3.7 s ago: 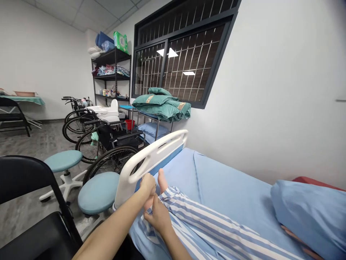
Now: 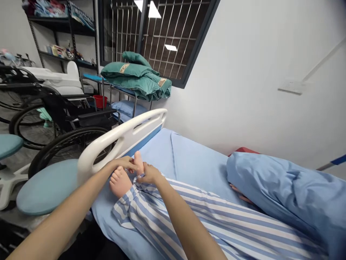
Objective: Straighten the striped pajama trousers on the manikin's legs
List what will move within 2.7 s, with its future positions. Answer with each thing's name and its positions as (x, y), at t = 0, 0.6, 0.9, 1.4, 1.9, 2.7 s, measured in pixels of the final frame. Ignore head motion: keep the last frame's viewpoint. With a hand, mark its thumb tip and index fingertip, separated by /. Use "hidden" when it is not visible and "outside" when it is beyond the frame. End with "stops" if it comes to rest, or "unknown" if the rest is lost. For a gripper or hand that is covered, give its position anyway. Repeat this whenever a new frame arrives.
left hand: (139, 159)/(132, 161) (117, 168)/(123, 171) (118, 168)/(123, 172) (116, 168)/(122, 172) (117, 167)/(122, 173) (119, 166)/(124, 169)

